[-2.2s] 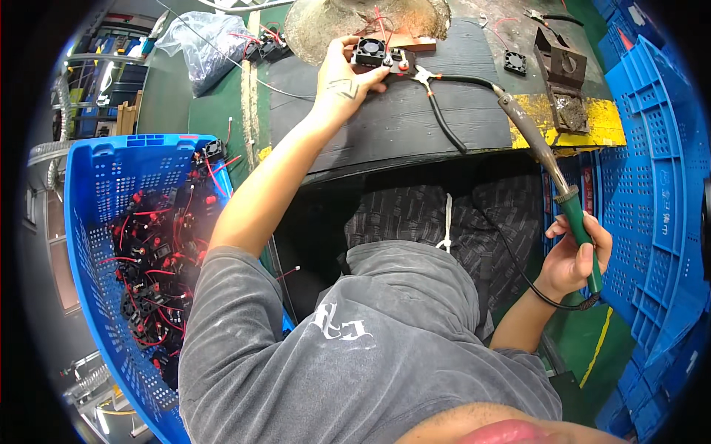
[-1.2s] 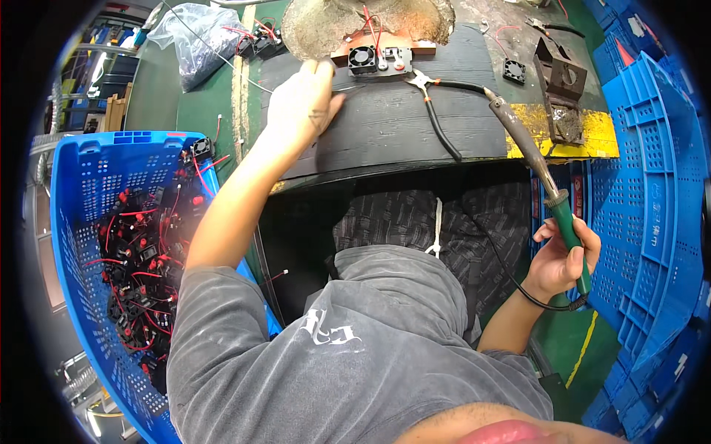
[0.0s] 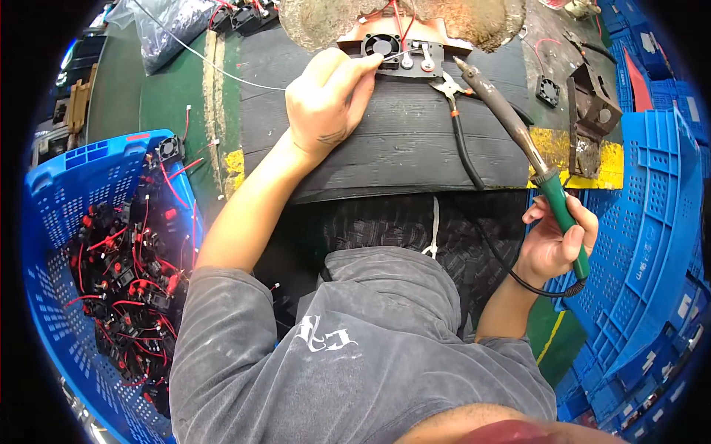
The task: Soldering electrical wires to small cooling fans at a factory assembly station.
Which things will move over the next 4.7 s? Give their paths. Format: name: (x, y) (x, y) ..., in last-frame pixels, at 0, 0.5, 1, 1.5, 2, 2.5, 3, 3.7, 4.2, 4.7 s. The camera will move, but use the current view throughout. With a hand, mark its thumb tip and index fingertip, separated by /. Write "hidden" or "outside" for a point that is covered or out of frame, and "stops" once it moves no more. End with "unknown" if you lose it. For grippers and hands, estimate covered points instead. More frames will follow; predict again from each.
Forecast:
green-handled soldering iron: (540, 166) (531, 138) (529, 132) stops
silver solder wire: (222, 72) (235, 64) (236, 64) (235, 66) (234, 68) (224, 73) (233, 66) (242, 61) (241, 62) (238, 65)
right hand: (582, 236)/(572, 195) (582, 199)/(568, 164) (582, 189)/(568, 155) (581, 189)/(567, 154) (582, 189)/(569, 158) (586, 182)/(572, 152) (580, 181)/(567, 154) (572, 188)/(563, 156) stops

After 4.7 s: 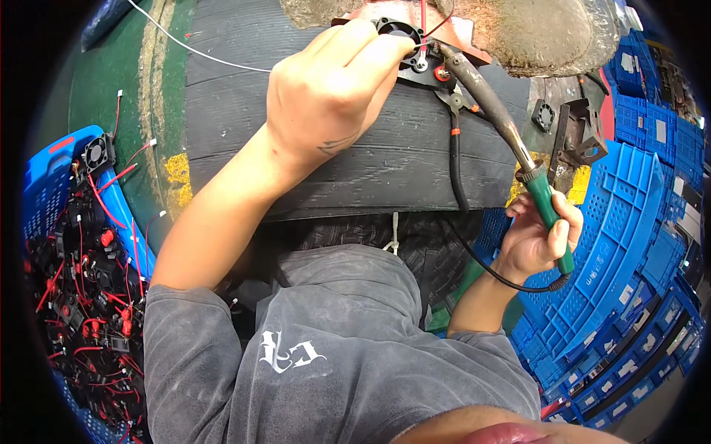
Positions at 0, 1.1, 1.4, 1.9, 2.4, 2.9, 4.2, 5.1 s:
green-handled soldering iron: (526, 161) (526, 166) (523, 164) (517, 167) (510, 169) (510, 169) (517, 172) (525, 170)
silver solder wire: (204, 55) (214, 53) (217, 53) (224, 53) (227, 55) (229, 55) (229, 51) (224, 48)
left hand: (389, 56)/(404, 44) (397, 67)/(416, 56) (404, 65)/(418, 56) (417, 66)/(433, 57) (417, 67)/(435, 56) (415, 71)/(417, 62) (410, 69)/(416, 58) (395, 59)/(412, 46)

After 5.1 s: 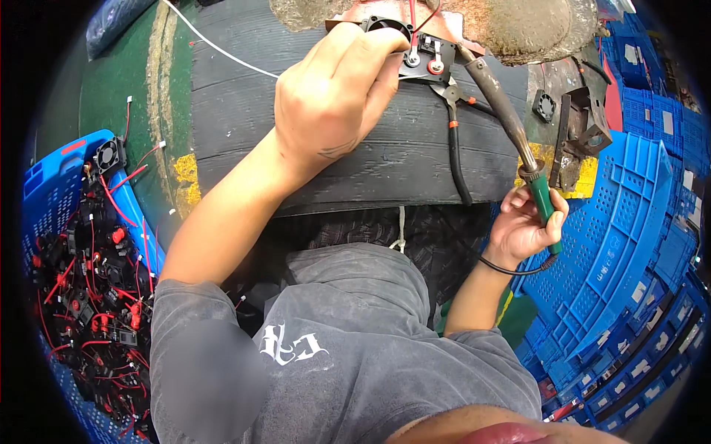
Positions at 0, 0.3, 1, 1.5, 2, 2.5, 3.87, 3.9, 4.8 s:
green-handled soldering iron: (529, 162) (526, 154) (515, 145) (518, 138) (518, 137) (518, 138) (515, 131) (515, 131) (521, 128)
black fan panel with red wires: (412, 51) (412, 51) (410, 49) (409, 54) (419, 121) (342, 172) outside outside (229, 2)
silver solder wire: (224, 52) (239, 45) (274, 351) stops
left hand: (388, 55)/(402, 41) (384, 62)/(403, 44) (350, 57)/(366, 5) (368, 70)/(370, 21) (360, 139)/(370, 72) (286, 191)/(277, 119) (236, 12)/outside (236, 13)/outside (108, 180)/(108, 160)
right hand: (563, 220)/(551, 190) (560, 211)/(548, 181) (548, 199)/(537, 170) (548, 192)/(537, 163) (547, 189)/(537, 161) (546, 188)/(537, 160) (545, 183)/(537, 156) (545, 183)/(537, 156) (550, 182)/(539, 150)

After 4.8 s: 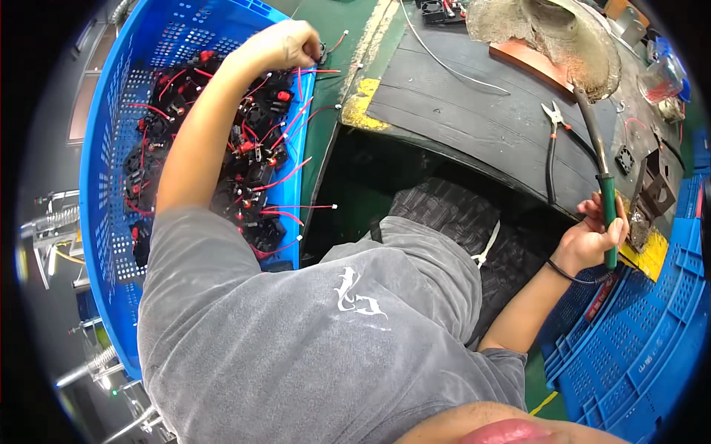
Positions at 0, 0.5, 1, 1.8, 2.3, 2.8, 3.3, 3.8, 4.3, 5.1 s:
black fan panel with red wires: (319, 52) (304, 53) (317, 52) (361, 23) (527, 78) (539, 81) stops
left hand: (308, 61)/(314, 52) (286, 77)/(275, 63) (316, 60)/(323, 35) (366, 13)/outside (523, 54)/(501, 72) (532, 58)/(512, 76) (523, 60)/(510, 74) (523, 62)/(500, 75) (522, 60)/(506, 71) (510, 76)/(490, 63)

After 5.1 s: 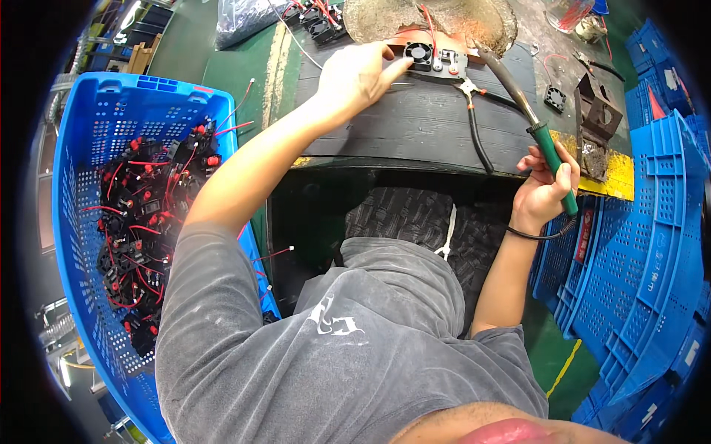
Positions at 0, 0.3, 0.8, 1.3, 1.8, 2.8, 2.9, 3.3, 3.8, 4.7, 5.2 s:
green-handled soldering iron: (533, 121) (531, 122) (536, 131) (550, 160) (537, 145) (541, 135) (541, 135) (542, 133) (538, 132) stops
silver solder wire: (306, 54) (313, 54) (320, 45) (313, 43) (319, 45) stops
left hand: (410, 66)/(388, 60) (383, 94)/(385, 85) (420, 68)/(429, 57) (418, 71)/(423, 57) (419, 68)/(427, 54) (421, 64)/(432, 49) (421, 64)/(431, 50) (421, 64)/(432, 48) (419, 67)/(430, 49) (417, 66)/(427, 49) (419, 61)/(429, 46)
right hand: (569, 166)/(557, 142) (567, 166)/(554, 143) (570, 173)/(559, 152) (586, 207)/(576, 182) (573, 196)/(565, 168) (581, 172)/(570, 152) (581, 170)/(570, 151) (582, 170)/(572, 151) (579, 169)/(569, 149) stops

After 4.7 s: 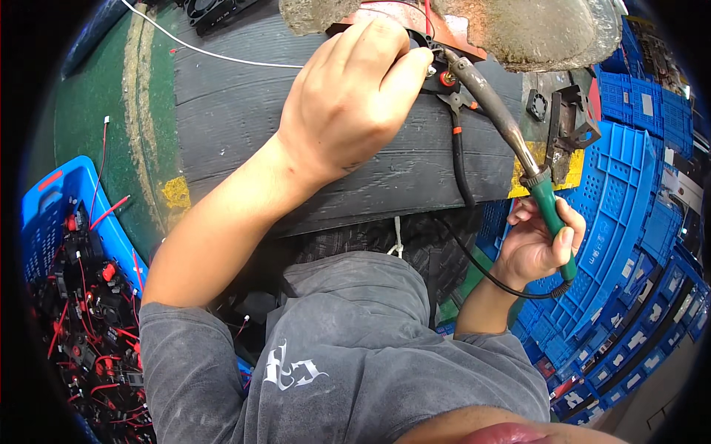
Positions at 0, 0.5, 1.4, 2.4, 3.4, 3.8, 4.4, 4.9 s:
silver solder wire: (226, 58) (225, 56) (224, 55) (226, 40) (239, 42) stops
left hand: (393, 65)/(425, 47) (402, 62)/(435, 45) (395, 61)/(429, 45) (398, 68)/(425, 58) (406, 79)/(449, 66) stops

